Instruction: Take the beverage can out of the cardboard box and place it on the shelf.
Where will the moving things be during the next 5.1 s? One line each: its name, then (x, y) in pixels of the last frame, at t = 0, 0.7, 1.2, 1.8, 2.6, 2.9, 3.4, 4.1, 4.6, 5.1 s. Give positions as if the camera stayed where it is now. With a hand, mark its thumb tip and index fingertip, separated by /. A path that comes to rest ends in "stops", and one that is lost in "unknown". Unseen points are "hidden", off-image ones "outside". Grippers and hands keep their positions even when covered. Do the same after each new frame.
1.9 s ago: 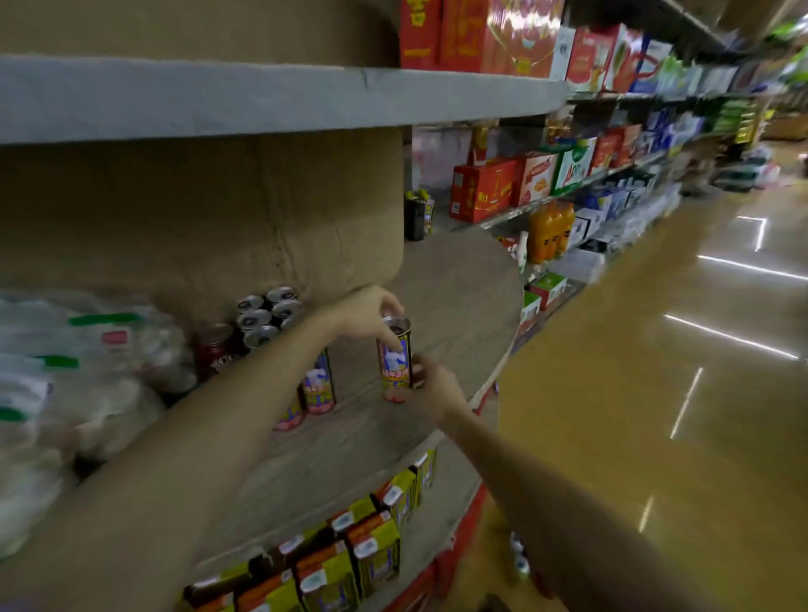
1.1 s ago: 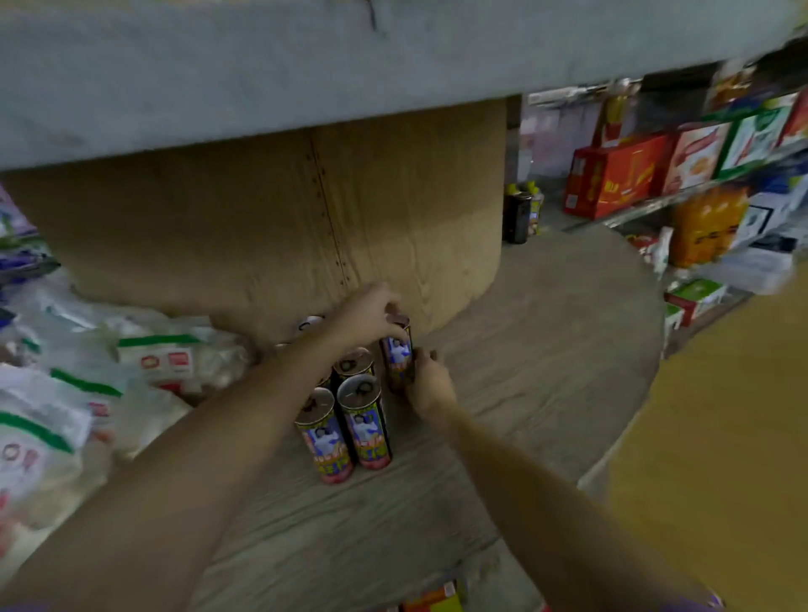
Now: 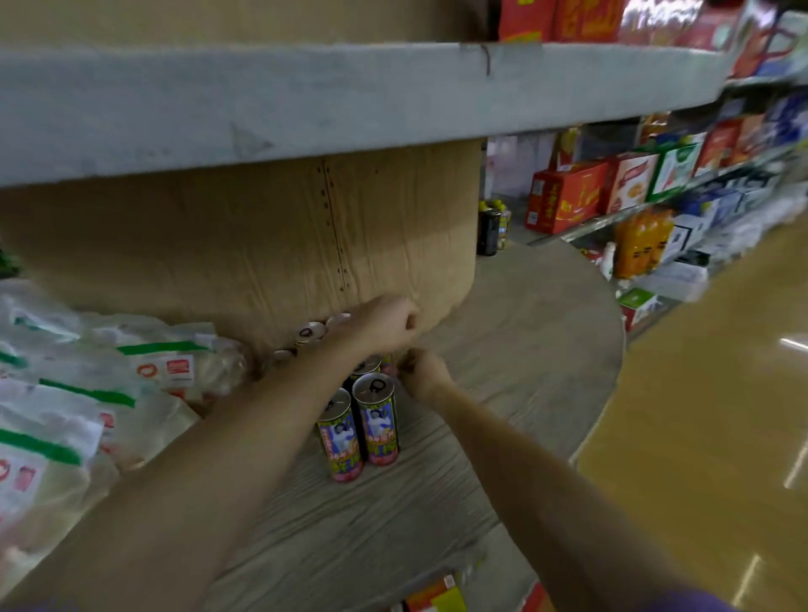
tall black can with colorful label: hidden hidden outside outside outside outside outside outside (742, 583) (795, 466)
left hand: (409, 328)/(405, 334) (631, 523)/(622, 532) outside outside outside outside outside outside outside/(725, 600) outside/(803, 448)
right hand: (399, 373)/(402, 371) (673, 581)/(666, 583) outside outside outside outside outside outside (772, 592)/(739, 570) outside

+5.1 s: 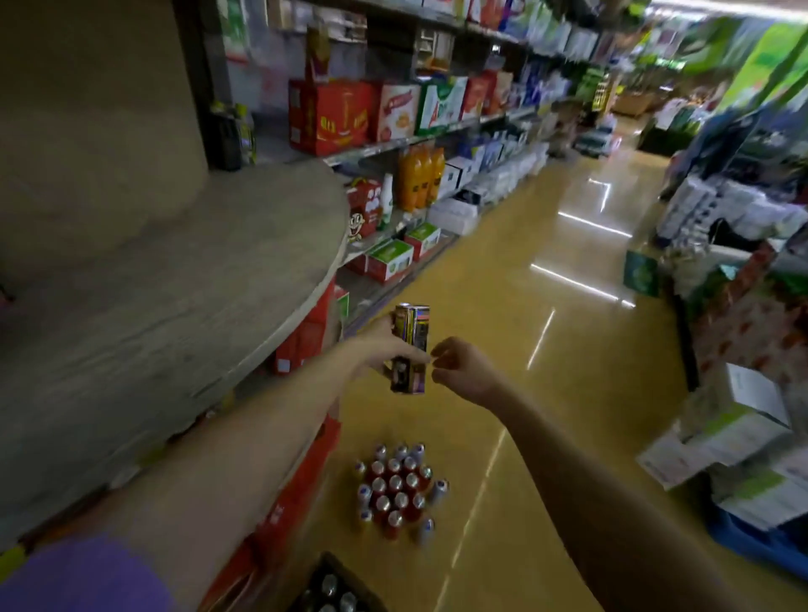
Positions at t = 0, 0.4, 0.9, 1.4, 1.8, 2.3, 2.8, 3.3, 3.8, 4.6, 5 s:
tall black can with colorful label: (409, 348) (450, 302) (400, 302) (212, 312) (101, 324) (47, 307) outside outside outside stops
left hand: (435, 358)/(421, 334) (490, 300)/(464, 288) (427, 275)/(392, 267) (234, 293)/(186, 281) (96, 306)/(86, 276) (51, 260)/(12, 255) outside outside (71, 247)/(72, 250) (370, 419)/(370, 422) (377, 509)/(378, 513)
right hand: (431, 376)/(434, 360) (441, 348)/(458, 327) (398, 364)/(389, 343) (195, 364)/(224, 328) (70, 386)/(119, 341) (43, 353)/(94, 317) outside outside/(6, 284) (87, 304)/(112, 293) (402, 436)/(399, 438) (415, 519)/(414, 515)

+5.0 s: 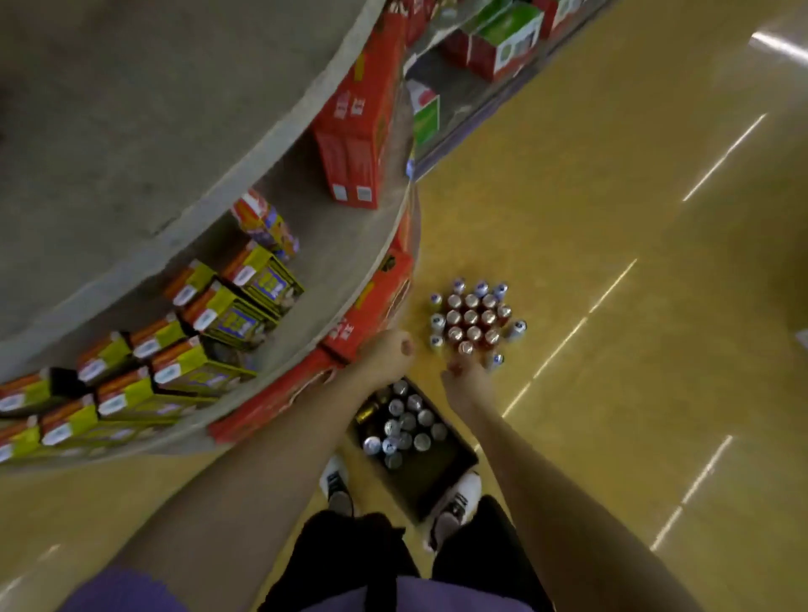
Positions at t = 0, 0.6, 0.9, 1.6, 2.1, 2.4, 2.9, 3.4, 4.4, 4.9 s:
short gold can: (371, 445) (371, 445) (371, 445) (373, 443) (377, 442) (394, 431) (423, 371) (378, 278) outside outside
left hand: (407, 358)/(406, 363) (387, 427)/(385, 419) (370, 437)/(369, 431) (373, 436)/(376, 427) (371, 440)/(376, 429) (388, 432)/(393, 422) (428, 360)/(426, 364) (382, 238)/(380, 260) outside outside
right hand: (448, 375)/(449, 369) (414, 454)/(420, 452) (397, 452)/(400, 453) (380, 445)/(382, 446) (386, 436)/(388, 439) (406, 427)/(406, 427) (443, 352)/(443, 356) (403, 293)/(403, 249) outside outside

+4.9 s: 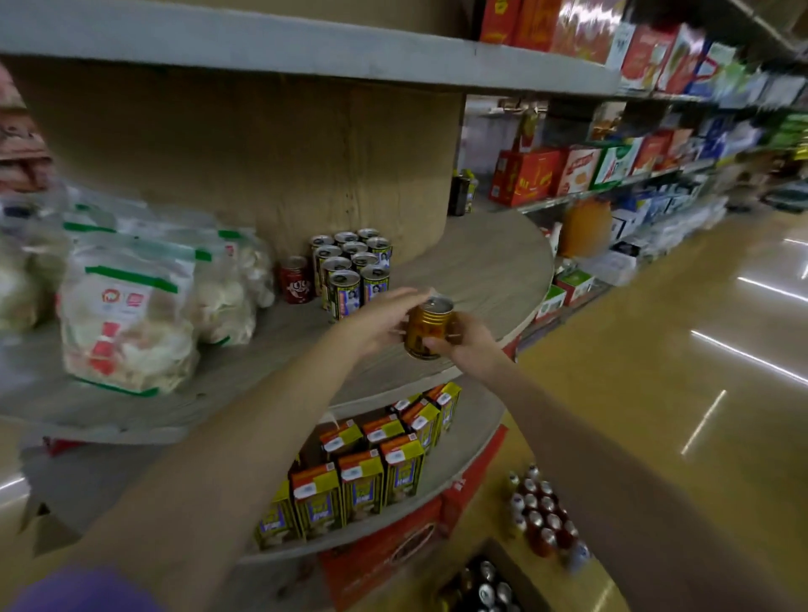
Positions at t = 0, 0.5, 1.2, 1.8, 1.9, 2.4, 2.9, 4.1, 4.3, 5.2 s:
short gold can: (429, 328) (443, 290) (426, 261) (398, 261) (397, 260) (396, 262) (405, 266) stops
left hand: (437, 294)/(434, 303) (465, 265)/(444, 266) (418, 237)/(426, 244) (400, 242)/(404, 247) (397, 243)/(401, 247) (402, 243)/(400, 249) (438, 262)/(435, 266) (540, 479)/(541, 490) (557, 520)/(561, 528) (518, 556)/(522, 561)
right hand: (422, 343)/(433, 322) (447, 307)/(452, 294) (416, 278)/(427, 257) (390, 279)/(399, 260) (387, 280)/(396, 260) (395, 271)/(399, 258) (432, 281)/(433, 276) (565, 500)/(567, 505) (584, 533)/(591, 542) (568, 585)/(568, 585)

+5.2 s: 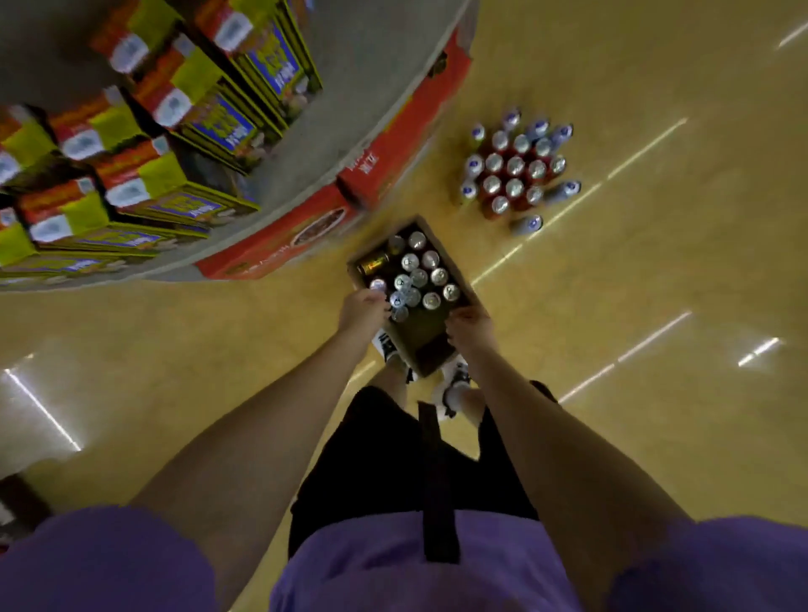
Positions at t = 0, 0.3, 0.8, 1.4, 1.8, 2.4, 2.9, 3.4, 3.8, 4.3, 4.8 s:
tall black can with colorful label: (396, 299) (396, 299) (396, 299) (394, 301) (395, 302) (414, 268) (426, 188) outside hidden hidden hidden
left hand: (383, 301)/(391, 303) (394, 296)/(399, 297) (398, 302)/(401, 300) (395, 296)/(394, 299) (400, 290)/(392, 293) (420, 273)/(403, 262) (443, 196)/(426, 121) (557, 44)/outside unknown
right hand: (446, 322)/(449, 319) (432, 310)/(432, 311) (422, 306)/(416, 306) (403, 310)/(398, 306) (405, 322)/(396, 310) (429, 290)/(424, 265) (411, 229)/(422, 198) (469, 85)/outside unknown

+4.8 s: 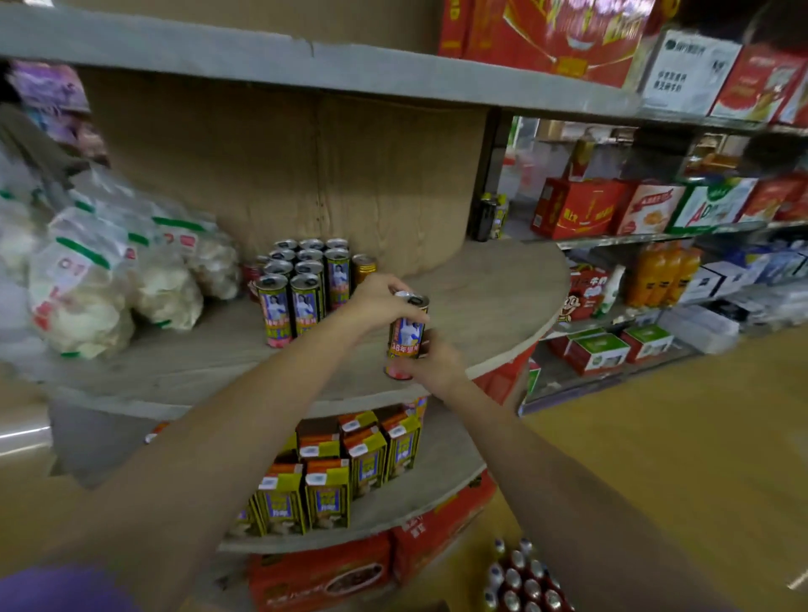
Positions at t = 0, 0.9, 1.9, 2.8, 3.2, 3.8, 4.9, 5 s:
tall black can with colorful label: (405, 336) (351, 302) (347, 312) (347, 312) hidden hidden hidden hidden
left hand: (428, 322)/(415, 307) (347, 280)/(347, 273) (362, 272)/(365, 274) (562, 464)/(560, 469) (540, 560)/(541, 566) outside outside outside
right hand: (389, 364)/(410, 346) (330, 320)/(354, 306) (359, 313)/(371, 304) (577, 499)/(578, 494) (578, 590)/(577, 588) outside outside outside

